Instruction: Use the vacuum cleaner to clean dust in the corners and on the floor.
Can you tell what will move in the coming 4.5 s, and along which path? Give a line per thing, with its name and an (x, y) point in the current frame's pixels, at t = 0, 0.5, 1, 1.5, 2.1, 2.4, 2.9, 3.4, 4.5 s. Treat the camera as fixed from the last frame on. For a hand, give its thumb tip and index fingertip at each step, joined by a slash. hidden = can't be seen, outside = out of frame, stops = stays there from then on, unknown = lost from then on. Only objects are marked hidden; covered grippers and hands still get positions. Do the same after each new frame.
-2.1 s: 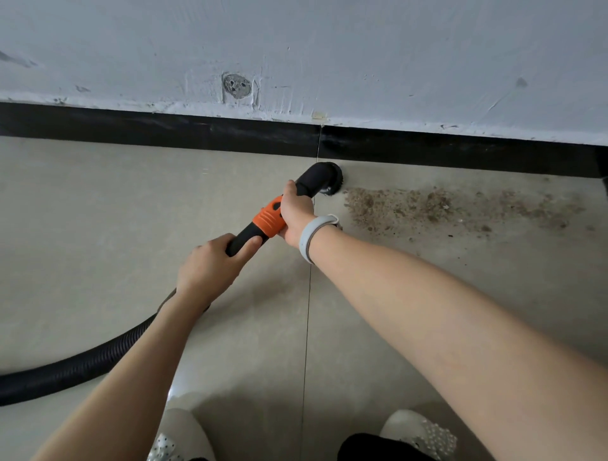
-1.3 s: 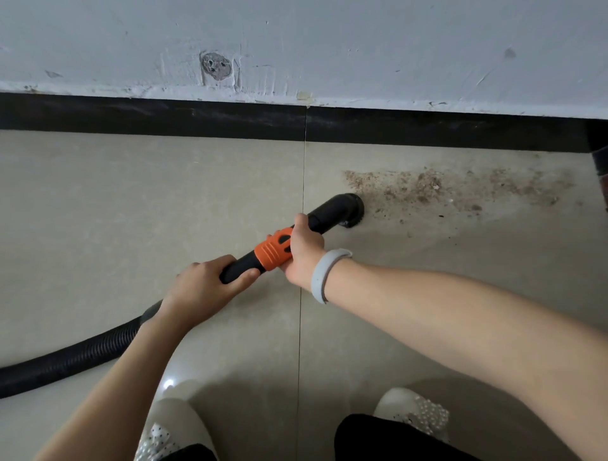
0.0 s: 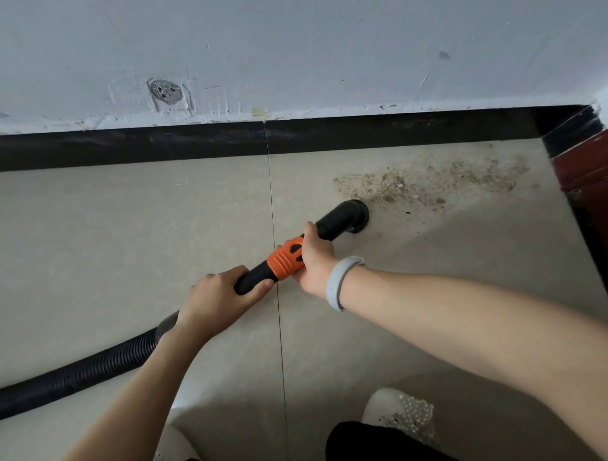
black vacuum hose with orange-collared handle and brush nozzle: (285, 259) (286, 208) (304, 257) (365, 279) (339, 260) (351, 294) (294, 333) (305, 328) (289, 299)
left hand: (266, 276)/(241, 292) (273, 226)/(251, 248) (286, 273)/(262, 287) (346, 296)/(319, 297) (329, 277)/(298, 278) (342, 310)/(312, 310) (277, 347)/(245, 348) (289, 346)/(256, 342) (290, 308)/(291, 273)
right hand: (303, 225)/(295, 242) (292, 170)/(288, 193) (322, 220)/(308, 240) (383, 247)/(371, 261) (356, 228)/(345, 242) (373, 263)/(363, 273) (324, 298)/(317, 307) (336, 295)/(326, 304) (375, 281)/(374, 294)

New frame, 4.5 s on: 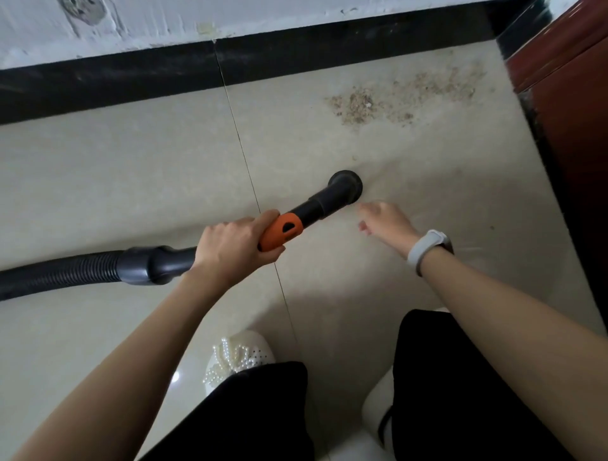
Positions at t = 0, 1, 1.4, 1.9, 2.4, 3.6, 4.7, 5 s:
black vacuum hose with orange-collared handle and brush nozzle: (280, 231) (288, 284) (294, 285) (265, 207) (229, 172) (274, 122) (320, 124) (331, 116)
left hand: (284, 238)/(277, 207) (297, 286)/(327, 250) (304, 290)/(331, 256) (278, 212)/(269, 198) (208, 201)/(176, 210) (265, 144)/(257, 175) (311, 150)/(305, 173) (328, 135)/(319, 159)
right hand: (358, 201)/(357, 215) (372, 239)/(383, 205) (378, 241)/(386, 207) (290, 171)/(289, 181) (242, 111)/(251, 128) (277, 91)/(275, 105) (318, 94)/(320, 113) (327, 84)/(321, 108)

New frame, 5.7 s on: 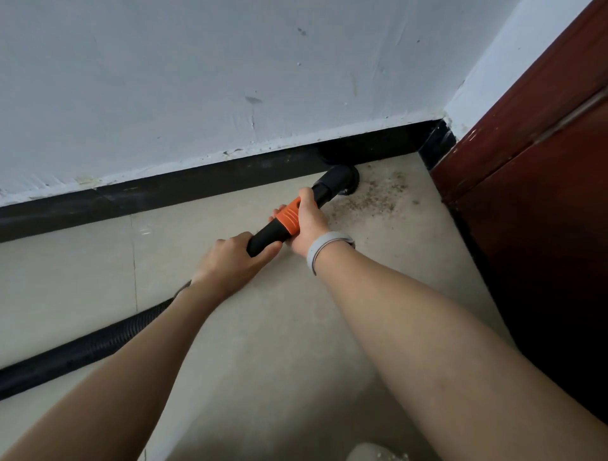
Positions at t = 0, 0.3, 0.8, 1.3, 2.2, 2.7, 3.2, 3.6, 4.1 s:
black vacuum hose with orange-collared handle and brush nozzle: (290, 218) (337, 206) (372, 208) (277, 238) (312, 228) (378, 203) (400, 221) (405, 265) (371, 292)
left hand: (275, 240)/(255, 257) (320, 231)/(292, 232) (345, 239)/(323, 225) (256, 275)/(228, 268) (281, 271)/(256, 273) (352, 244)/(321, 245) (368, 260)/(339, 258) (368, 308)/(341, 294) (335, 334)/(311, 333)
right hand: (290, 193)/(289, 204) (335, 178)/(330, 194) (375, 178)/(367, 192) (278, 207)/(271, 225) (314, 201)/(312, 216) (377, 181)/(373, 194) (395, 194)/(392, 209) (402, 234)/(399, 249) (370, 256)/(372, 266)

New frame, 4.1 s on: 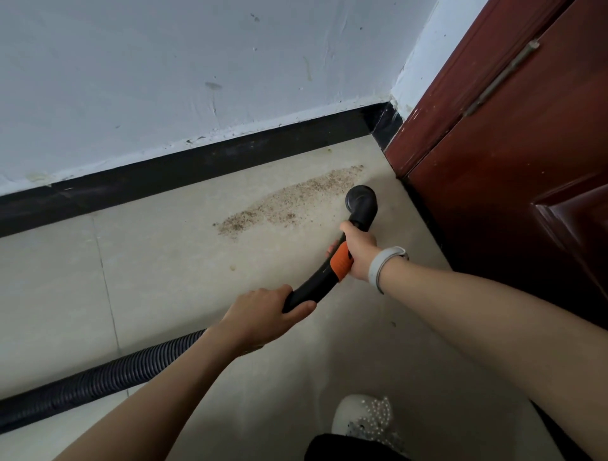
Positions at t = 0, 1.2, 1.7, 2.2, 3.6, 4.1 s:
black vacuum hose with orange-collared handle and brush nozzle: (340, 260) (170, 342) (162, 295) (167, 320) (343, 233) (344, 228)
left hand: (312, 301)/(290, 304) (166, 350)/(159, 381) (148, 318)/(129, 350) (151, 341)/(128, 369) (339, 247)/(312, 259) (336, 254)/(315, 257)
right hand: (337, 230)/(339, 238) (176, 269)/(197, 283) (163, 227)/(187, 249) (186, 253)/(207, 270) (346, 192)/(346, 207) (340, 182)/(343, 197)

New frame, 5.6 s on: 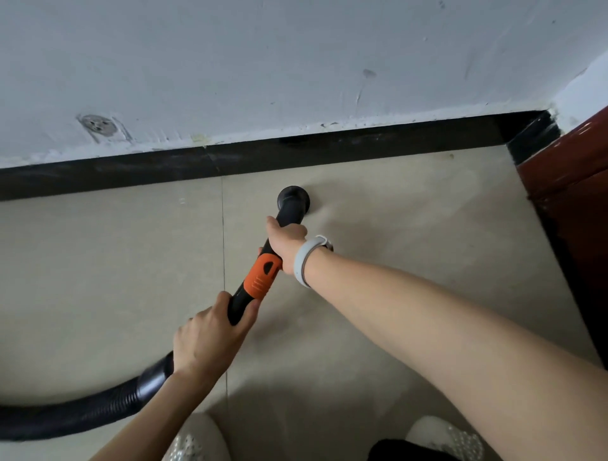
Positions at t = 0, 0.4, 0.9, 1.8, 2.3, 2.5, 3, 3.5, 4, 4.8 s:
black vacuum hose with orange-collared handle and brush nozzle: (262, 275) (261, 268) (403, 225) (458, 199) (466, 222) (465, 260) (420, 375) (358, 290) (333, 319) (429, 293)
left hand: (255, 298)/(230, 312) (252, 290)/(230, 306) (382, 246)/(353, 242) (429, 217)/(397, 210) (435, 232)/(407, 221) (431, 274)/(410, 260) (382, 381)/(362, 357) (333, 312)/(302, 305) (307, 330)/(277, 316) (389, 316)/(364, 300)
right hand: (263, 212)/(280, 237) (269, 208)/(279, 230) (421, 182)/(415, 204) (482, 162)/(475, 175) (504, 189)/(480, 206) (502, 223)/(484, 242) (475, 348)/(455, 358) (403, 248)/(398, 266) (384, 284)/(379, 301) (462, 246)/(451, 264)

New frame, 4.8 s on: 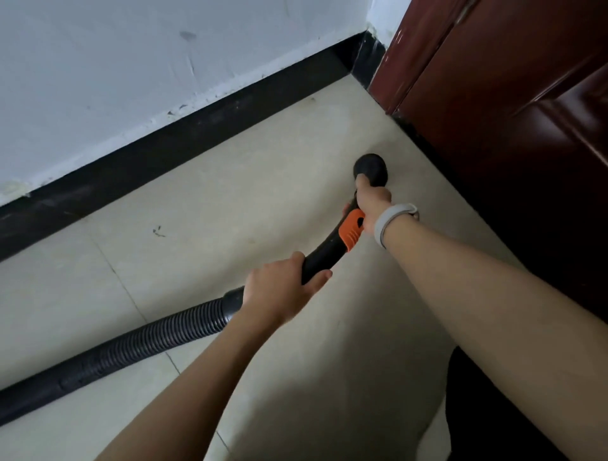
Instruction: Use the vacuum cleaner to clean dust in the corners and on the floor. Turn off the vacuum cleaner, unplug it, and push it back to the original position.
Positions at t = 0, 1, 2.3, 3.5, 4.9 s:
black vacuum hose with orange-collared handle and brush nozzle: (351, 229) (169, 342) (175, 307) hidden hidden
left hand: (328, 268)/(302, 266) (168, 386)/(163, 414) (171, 350)/(167, 382) unknown
right hand: (357, 175)/(356, 195) (139, 276)/(168, 278) (146, 237)/(180, 243) unknown

